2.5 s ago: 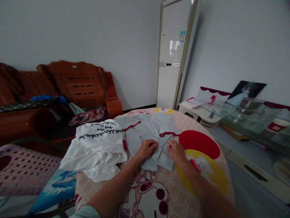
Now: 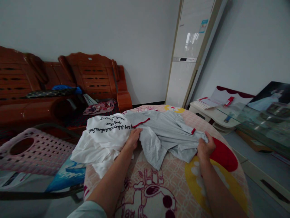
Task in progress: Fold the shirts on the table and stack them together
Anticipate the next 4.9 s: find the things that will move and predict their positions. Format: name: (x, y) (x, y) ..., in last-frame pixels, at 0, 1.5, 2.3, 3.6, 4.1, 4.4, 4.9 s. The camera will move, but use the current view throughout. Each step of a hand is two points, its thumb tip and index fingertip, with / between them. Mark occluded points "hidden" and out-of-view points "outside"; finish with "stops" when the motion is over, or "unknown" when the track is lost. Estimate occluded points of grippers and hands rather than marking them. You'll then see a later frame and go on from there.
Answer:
grey T-shirt with red trim: (165, 133) (165, 129) (165, 131) (167, 149) stops
left hand: (143, 128)/(141, 133) (141, 133)/(144, 123) (145, 140)/(153, 138) (162, 148)/(163, 137) stops
right hand: (201, 139)/(205, 132) (183, 147)/(178, 144) (195, 142)/(191, 140) (192, 142)/(190, 136) (188, 131)/(187, 132) unknown

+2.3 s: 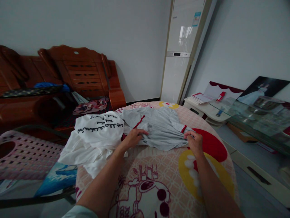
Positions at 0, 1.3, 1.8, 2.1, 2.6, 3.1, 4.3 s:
grey T-shirt with red trim: (159, 127) (162, 145) (162, 145) (163, 145) (164, 144) (167, 141) (165, 144)
left hand: (138, 138)/(147, 136) (157, 144)/(157, 134) (157, 144)/(157, 134) (157, 144)/(157, 134) (157, 144)/(157, 134) (156, 143)/(157, 134) (134, 171)/(137, 164)
right hand: (188, 137)/(184, 136) (185, 137)/(183, 131) (182, 126)/(180, 128) unknown

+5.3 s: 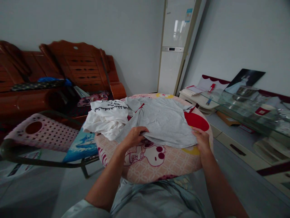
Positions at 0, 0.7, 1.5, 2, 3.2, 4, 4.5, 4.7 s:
grey T-shirt with red trim: (161, 120) (160, 125) (159, 126) (159, 127) (158, 127) stops
left hand: (142, 137)/(148, 134) (148, 148)/(146, 149) (167, 132)/(168, 124) (167, 133)/(170, 125) (136, 121)/(135, 116) (129, 114)/(128, 117) (127, 117)/(127, 120) (129, 117)/(128, 119)

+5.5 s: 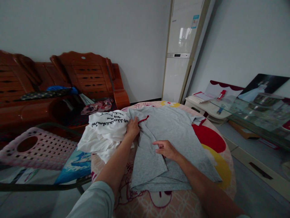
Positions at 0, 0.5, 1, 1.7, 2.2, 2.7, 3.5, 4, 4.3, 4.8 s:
grey T-shirt with red trim: (167, 142) (168, 141) (170, 142) (170, 143) (171, 142) (171, 142) (173, 141) (174, 142) (171, 141) (171, 141)
left hand: (136, 126)/(136, 118) (137, 103)/(139, 102) (153, 106)/(155, 100) (144, 118)/(142, 119) unknown
right hand: (155, 152)/(151, 145) (157, 150)/(152, 142) (163, 152)/(156, 146) (160, 155)/(154, 147) (160, 160)/(152, 150) (160, 150)/(156, 147) (164, 139)/(166, 146) (155, 155)/(152, 148) (159, 157)/(153, 151) (159, 159)/(154, 154)

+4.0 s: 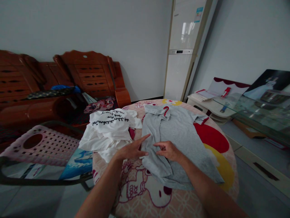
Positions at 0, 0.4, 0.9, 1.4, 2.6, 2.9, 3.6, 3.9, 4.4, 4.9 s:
left hand: (148, 153)/(150, 134) (144, 164)/(152, 155) (145, 117)/(143, 119) unknown
right hand: (155, 154)/(152, 146) (159, 156)/(154, 149) (159, 158)/(154, 153) (163, 156)/(159, 156) (159, 116)/(159, 117) (161, 120)/(162, 120) (164, 157)/(168, 162) (165, 156)/(165, 151) (163, 158)/(160, 152) (163, 164)/(158, 157)

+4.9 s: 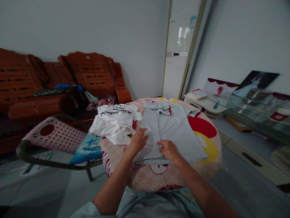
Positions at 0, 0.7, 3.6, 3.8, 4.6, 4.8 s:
grey T-shirt with red trim: (169, 130) (167, 131) (160, 132) (159, 131) stops
left hand: (147, 136)/(148, 130) (171, 146)/(172, 135) (175, 141)/(178, 144) (175, 144)/(178, 147) (168, 152)/(171, 156) (168, 151)/(171, 155)
right hand: (161, 148)/(157, 144) (192, 139)/(191, 136) (177, 99)/(176, 100) (163, 102)/(164, 101) (164, 135)/(161, 131) (165, 135)/(160, 132)

